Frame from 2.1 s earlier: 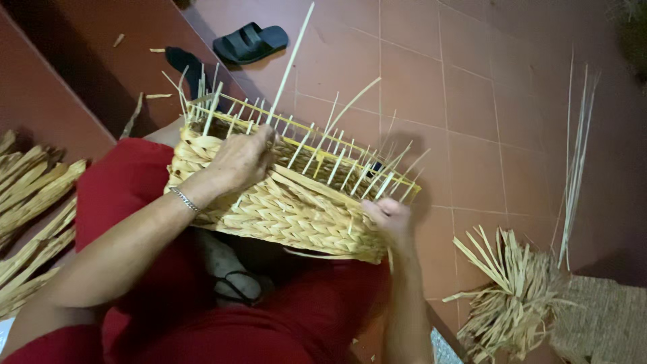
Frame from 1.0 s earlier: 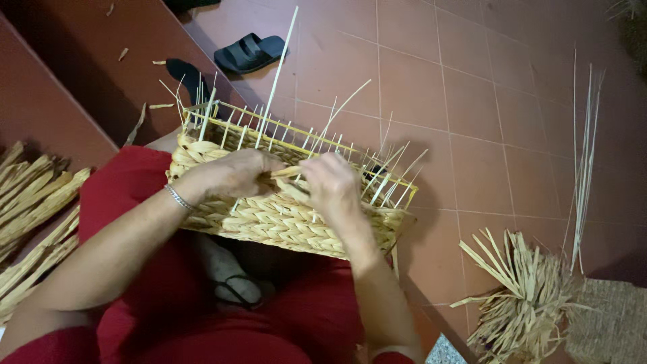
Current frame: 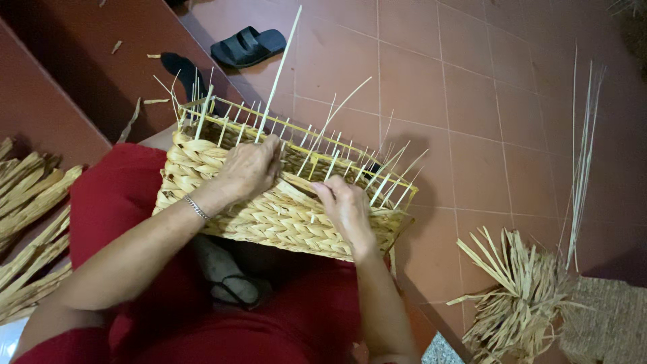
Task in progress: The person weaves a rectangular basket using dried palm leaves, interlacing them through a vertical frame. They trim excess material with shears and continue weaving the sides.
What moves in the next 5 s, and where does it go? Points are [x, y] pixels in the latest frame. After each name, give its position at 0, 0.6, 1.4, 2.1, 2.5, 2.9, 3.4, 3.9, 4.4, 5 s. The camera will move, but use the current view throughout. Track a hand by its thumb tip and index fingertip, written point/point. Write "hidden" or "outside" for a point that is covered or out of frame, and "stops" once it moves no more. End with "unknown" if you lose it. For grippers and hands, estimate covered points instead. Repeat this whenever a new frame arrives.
dried palm leaf strip: hidden hidden [98, 253] [262, 297] [328, 309] [362, 317] [469, 311] [386, 237] [379, 223] [385, 232]
left hand: [277, 157]/[275, 153] [58, 186]/[42, 184] [145, 231]/[148, 220] [307, 269]/[295, 286] [323, 317]/[306, 335] [304, 349]/[287, 356] [285, 275]/[287, 248] [289, 198]/[284, 198] [284, 212]/[279, 205] [303, 184]/[305, 170]
right hand: [315, 186]/[324, 194] [396, 203]/[400, 206] [274, 234]/[273, 222] [339, 239]/[321, 237] [439, 246]/[431, 248] [502, 263]/[497, 269] [625, 249]/[615, 244] [311, 204]/[317, 196] [290, 189]/[300, 191] [316, 224]/[324, 216]

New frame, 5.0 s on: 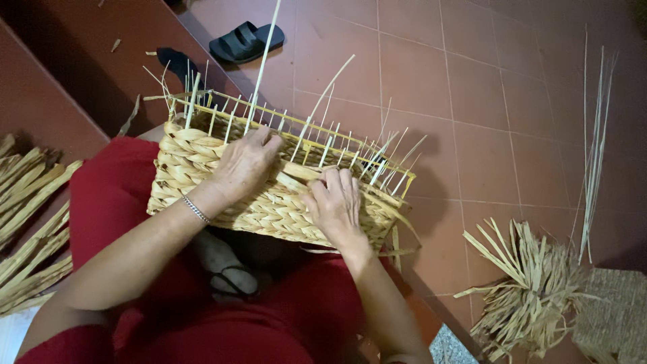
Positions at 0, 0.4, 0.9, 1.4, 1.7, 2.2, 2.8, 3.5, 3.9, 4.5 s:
dried palm leaf strip: [372, 199] [384, 206] [349, 193] [365, 204] [361, 208] [343, 204] [387, 214] [400, 221] [411, 199] [429, 106]
left hand: [286, 152]/[286, 136] [283, 168]/[302, 160] [301, 175]/[284, 162] [290, 177]/[289, 165] [279, 160]/[281, 144] [295, 162]/[305, 157] [290, 191]/[299, 170] [295, 173]/[287, 156] [295, 178]/[289, 168] [300, 157]/[294, 151]
right hand: [304, 195]/[312, 187] [324, 176]/[328, 178] [320, 169]/[322, 174] [300, 160]/[319, 166] [299, 172]/[317, 183] [336, 218]/[344, 207] [406, 224]/[402, 226] [416, 249]/[408, 238] [523, 250]/[506, 225] [317, 168]/[310, 162]

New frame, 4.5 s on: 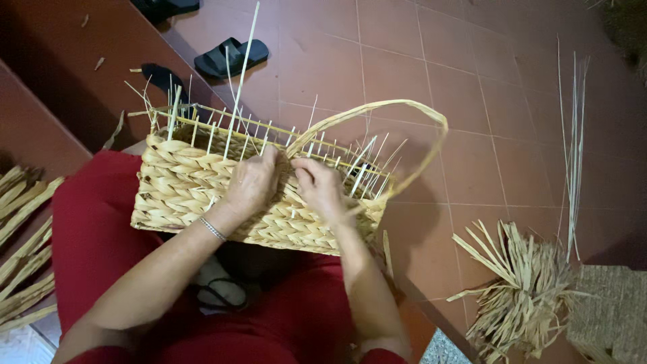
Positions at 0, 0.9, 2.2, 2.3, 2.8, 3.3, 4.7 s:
rectangular woven basket: [261, 188] [268, 183] [255, 187] [250, 187] [237, 176] [240, 176] [258, 168]
dried palm leaf strip: [404, 102] [276, 133] [283, 116] [264, 113] [207, 144] [155, 131] [320, 179]
left hand: [283, 157]/[278, 151] [300, 168]/[276, 177] [274, 142]/[270, 147] [263, 139]/[259, 138] [179, 129]/[186, 128] [130, 127]/[124, 118] [161, 111]/[152, 96]
right hand: [301, 168]/[295, 163] [296, 164]/[290, 161] [311, 173]/[307, 174] [314, 171]/[308, 179] [311, 156]/[304, 159] [312, 164]/[308, 165] [360, 209]/[353, 221]

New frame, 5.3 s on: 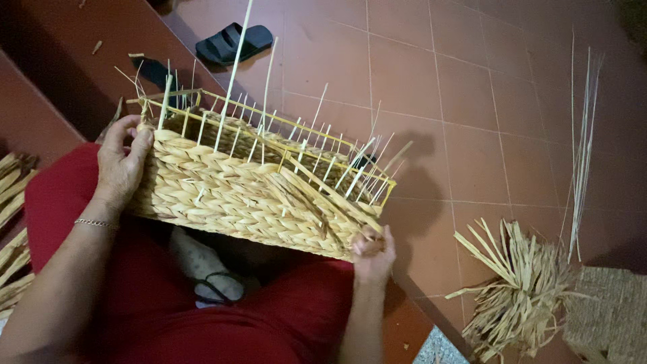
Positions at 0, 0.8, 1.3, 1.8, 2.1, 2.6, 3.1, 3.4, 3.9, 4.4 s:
rectangular woven basket: [258, 182] [256, 184] [260, 188] [253, 181] [255, 183] [255, 180] [251, 180] [249, 181] [237, 177] [223, 166]
dried palm leaf strip: [339, 202] [330, 204] [325, 201] [334, 209] [348, 207] [337, 207] [329, 203] [327, 204] [309, 187] [282, 174]
left hand: [159, 115]/[150, 97] [234, 160]/[244, 151] [274, 171]/[286, 175] [289, 168]/[280, 174] [286, 154]/[286, 151] [302, 163]/[290, 171] [268, 182]/[299, 167] [264, 196]/[298, 165] [286, 192]/[289, 176] [261, 177]/[257, 164]
right hand: [388, 222]/[376, 230] [453, 282]/[448, 279] [340, 209]/[346, 207] [372, 233]/[370, 235] [415, 231]/[432, 231] [289, 214]/[304, 201] [289, 206]/[300, 203] [289, 203]/[286, 195] [304, 178]/[295, 174] [272, 168]/[277, 166]

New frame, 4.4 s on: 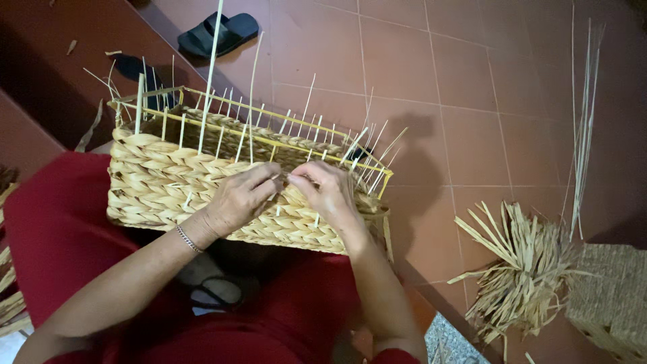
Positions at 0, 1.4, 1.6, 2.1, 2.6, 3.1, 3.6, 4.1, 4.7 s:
dried palm leaf strip: [303, 185] [321, 181] [321, 180] [340, 207] stops
dried palm leaf strip: hidden hidden hidden hidden outside [77, 296] [152, 325] [264, 343] [328, 342]
left hand: [286, 192]/[283, 181] [310, 163]/[299, 160] [293, 157]/[301, 136] outside outside [161, 272]/[159, 260] [274, 269]/[274, 270] [340, 314]/[325, 330] outside
right hand: [293, 179]/[297, 177] [313, 194]/[325, 197] [320, 197]/[334, 200] [428, 205]/[436, 211] [415, 219]/[423, 217] [254, 259]/[251, 250] [291, 261]/[270, 241] [387, 263]/[378, 260] [474, 263]/[464, 255]

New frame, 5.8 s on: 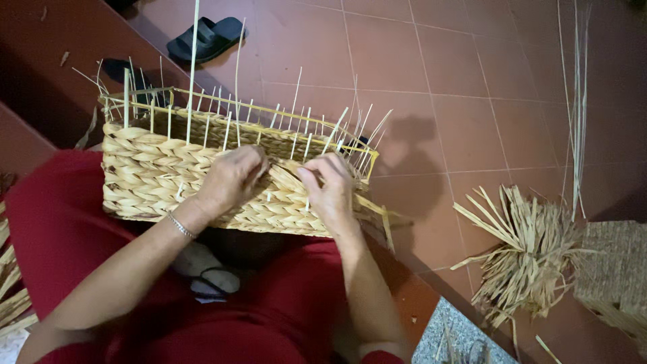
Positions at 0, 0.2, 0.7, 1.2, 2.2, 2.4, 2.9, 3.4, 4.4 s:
dried palm leaf strip: [354, 197] [350, 186] [350, 177] [330, 172] [324, 166] [325, 172] [320, 171] [322, 175] [315, 175]
left hand: [267, 172]/[261, 167] [260, 184]/[257, 171] [264, 165]/[259, 151] [274, 155]/[270, 142] [279, 169]/[277, 162] [282, 169]/[275, 162] [283, 154]/[285, 132] [281, 173]/[297, 157] [285, 165]/[283, 156]
right hand: [299, 168]/[304, 169] [280, 165]/[286, 164] [276, 162]/[284, 164] [290, 192]/[302, 185] [301, 163]/[313, 162] [295, 161]/[311, 166] [310, 179]/[320, 171] [325, 175]/[329, 173] [308, 173]/[324, 176]

